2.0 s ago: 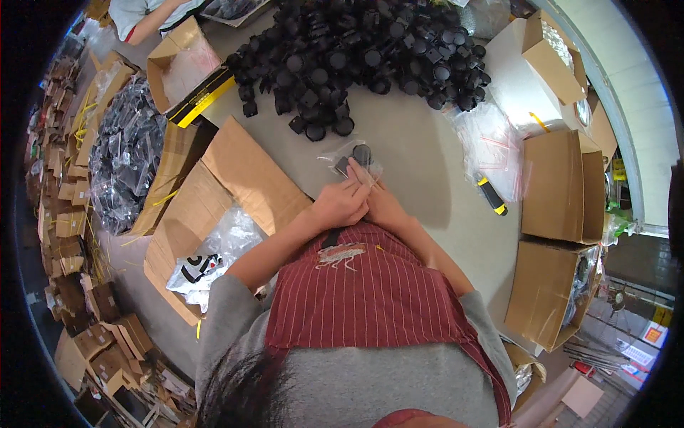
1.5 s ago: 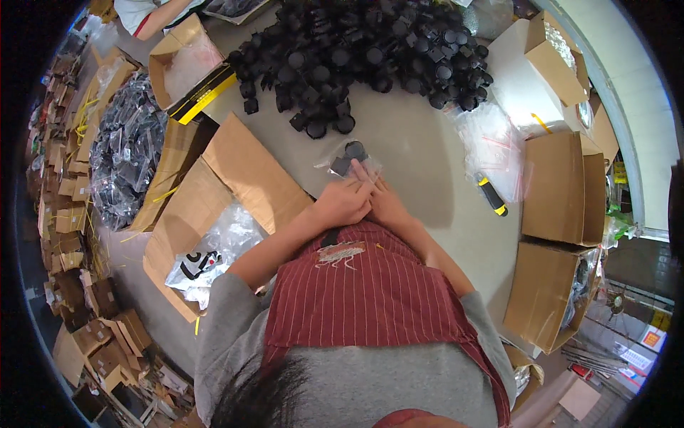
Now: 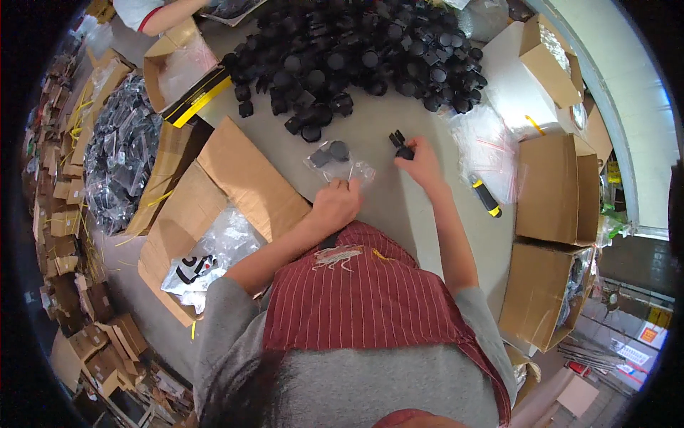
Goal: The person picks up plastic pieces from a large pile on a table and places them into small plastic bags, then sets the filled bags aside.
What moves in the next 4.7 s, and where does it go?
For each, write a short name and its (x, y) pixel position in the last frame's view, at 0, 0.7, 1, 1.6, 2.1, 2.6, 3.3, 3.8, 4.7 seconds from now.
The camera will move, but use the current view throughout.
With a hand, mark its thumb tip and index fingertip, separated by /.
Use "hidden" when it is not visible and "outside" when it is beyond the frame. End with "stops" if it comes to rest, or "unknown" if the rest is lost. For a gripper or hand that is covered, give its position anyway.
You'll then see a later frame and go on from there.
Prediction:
clear plastic bag with black parts: (339, 164) (339, 165) (341, 167) (342, 163) (351, 157) (365, 177) (370, 203) (375, 201) (555, 243)
black plastic caster piece: (402, 147) (377, 189) (369, 187) (355, 171) hidden hidden hidden hidden hidden
left hand: (365, 200)/(352, 190) (352, 193)/(354, 179) (358, 193)/(362, 177) (357, 196)/(363, 177) (346, 180)/(351, 159) (346, 177)/(343, 160) (366, 187)/(367, 181) (370, 193)/(374, 190) (328, 163)/(325, 152)
right hand: (398, 159)/(411, 141) (386, 190)/(380, 181) (376, 194)/(376, 180) (361, 194)/(364, 181) (383, 189)/(376, 175) (388, 181)/(394, 176) (376, 196)/(379, 180) (381, 202)/(385, 195) (564, 274)/(561, 273)

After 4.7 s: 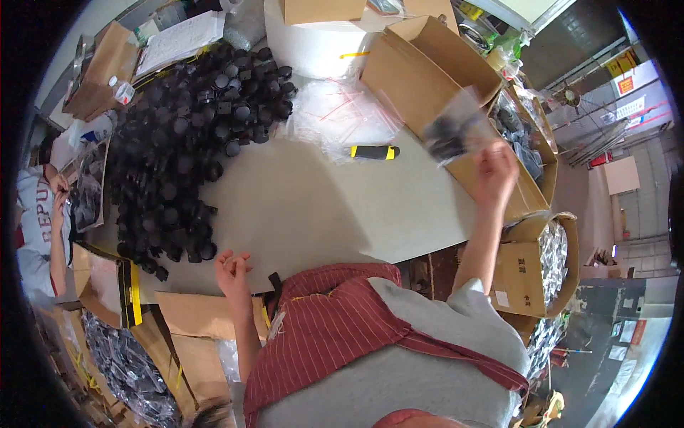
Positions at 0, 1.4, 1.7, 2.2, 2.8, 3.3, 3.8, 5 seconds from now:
small clear zip bag: hidden (339, 77) (326, 76) (368, 66) (240, 192) (275, 230) (274, 241) (242, 243)
left hand: (238, 258)/(231, 251) (260, 249)/(249, 240) (264, 259)/(256, 250) (264, 247)/(254, 237) (247, 228)/(235, 216) (279, 251)/(270, 224) (277, 267)/(277, 236) (263, 258)/(256, 254)
right hand: (492, 144)/(489, 146) (344, 80)/(352, 82) (344, 74)/(347, 79) (381, 67)/(386, 55) (300, 174)/(290, 173) (293, 227)/(288, 224) (289, 237)/(293, 240) (265, 248)/(249, 241)

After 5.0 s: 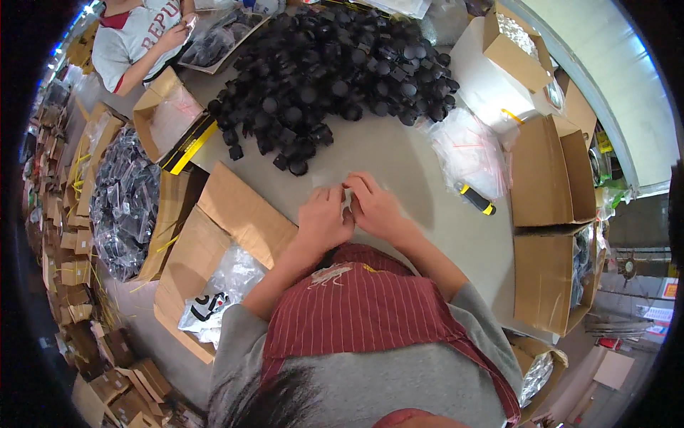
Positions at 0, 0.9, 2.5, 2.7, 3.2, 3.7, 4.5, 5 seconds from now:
small clear zip bag: (340, 184) (294, 184) (323, 179) (326, 185) (326, 182) (324, 179) (328, 199) (319, 193)
black plastic caster piece: hidden (345, 146) (382, 176) (362, 209) (354, 205) (348, 188) (336, 201) (328, 195)
left hand: (346, 209)/(344, 201) (299, 200)/(296, 197) (339, 201)/(340, 194) (343, 205)/(342, 198) (341, 206)/(341, 190) (338, 204)/(332, 199) (334, 228)/(332, 224) (330, 230)/(329, 225)
right hand: (355, 202)/(349, 187) (347, 147)/(347, 133) (380, 194)/(380, 175) (371, 233)/(360, 220) (363, 223)/(355, 195) (354, 207)/(351, 185) (353, 224)/(352, 213) (335, 216)/(337, 201)

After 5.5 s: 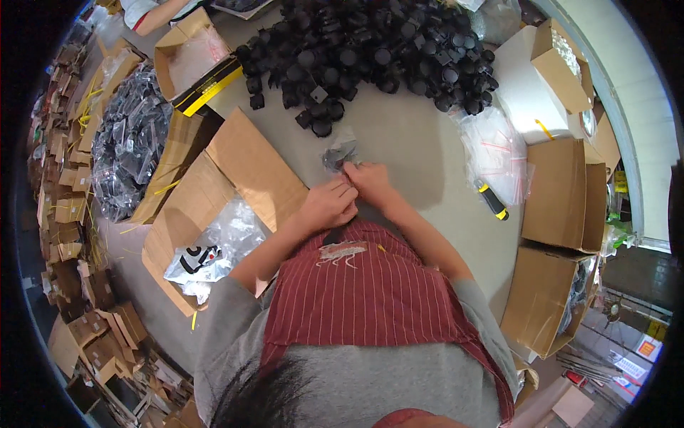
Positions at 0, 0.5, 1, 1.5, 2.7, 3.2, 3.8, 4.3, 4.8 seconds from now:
small clear zip bag: (341, 153) (348, 159) (348, 159) (350, 159) (356, 159) (359, 159) (361, 162) (359, 164) (364, 170)
black plastic caster piece: hidden hidden (352, 113) (378, 110) (401, 188) (379, 187) (376, 177) (370, 168) hidden
left hand: (350, 201)/(353, 193) (341, 190)/(338, 183) (342, 183)/(336, 181) (334, 188)/(330, 182) (357, 189)/(349, 185) (368, 190)/(361, 187) (370, 198)/(366, 194) (372, 201)/(371, 195) (372, 198)/(372, 194)
right hand: (347, 177)/(352, 173) (342, 123)/(352, 109) (351, 125)/(355, 102) (376, 126)/(380, 106) (412, 186)/(407, 182) (390, 201)/(383, 191) (381, 197)/(380, 181) (374, 189)/(378, 192) (378, 203)/(380, 199)

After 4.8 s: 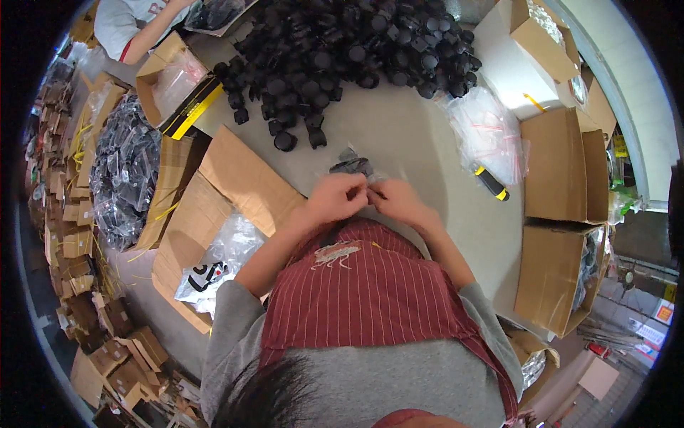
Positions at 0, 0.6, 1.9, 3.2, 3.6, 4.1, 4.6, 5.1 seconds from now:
small clear zip bag: (354, 168) (353, 175) (360, 179) (422, 216) (585, 275) hidden hidden hidden
small clear zip bag: hidden hidden hidden hidden hidden hidden (487, 137) (366, 141)
left hand: (364, 196)/(365, 191) (354, 178)/(353, 164) (352, 169)/(354, 162) (412, 172)/(414, 170) (345, 166)/(346, 160) (339, 174)/(338, 166) (376, 173)/(372, 152) (372, 154)/(377, 158)
right hand: (372, 199)/(375, 195) (377, 184)/(383, 178) (371, 173)/(371, 161) (410, 222)/(409, 191) (587, 290)/(592, 274) (485, 110)/(489, 108) (506, 138)/(509, 129) (419, 159)/(399, 153)

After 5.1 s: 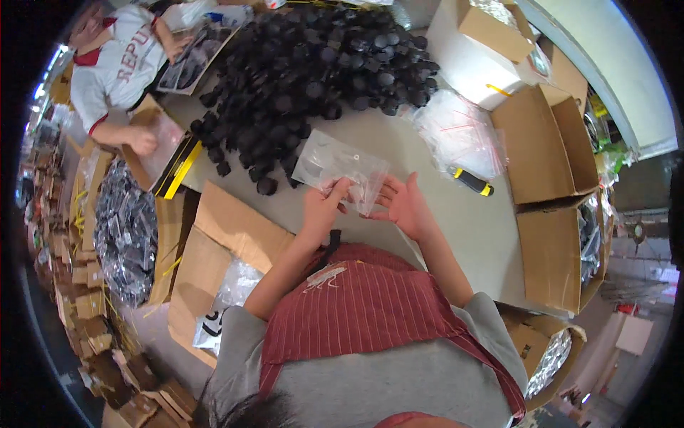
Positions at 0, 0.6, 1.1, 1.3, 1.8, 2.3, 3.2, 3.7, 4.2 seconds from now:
small clear zip bag: (340, 171) (324, 212) (334, 227) (320, 208) (321, 201) (316, 185) (334, 179) (339, 173) (344, 160)
black plastic caster piece: hidden hidden hidden (338, 157) (338, 157) (352, 161) (364, 206) (369, 199) (374, 184)
left hand: (347, 182)/(354, 184) (302, 214)/(293, 208) (332, 223)/(338, 227) (315, 221)/(310, 223) (307, 218)/(298, 217) (298, 195)/(296, 191) (349, 205)/(349, 180) (359, 191)/(361, 171) (362, 187)/(364, 163)
right hand: (392, 177)/(373, 176) (346, 220)/(356, 221) (338, 226)/(343, 231) (342, 209)/(349, 208) (342, 192)/(337, 171) (353, 172)/(360, 159) (361, 217)/(366, 203) (372, 215)/(370, 192) (374, 200)/(375, 178)

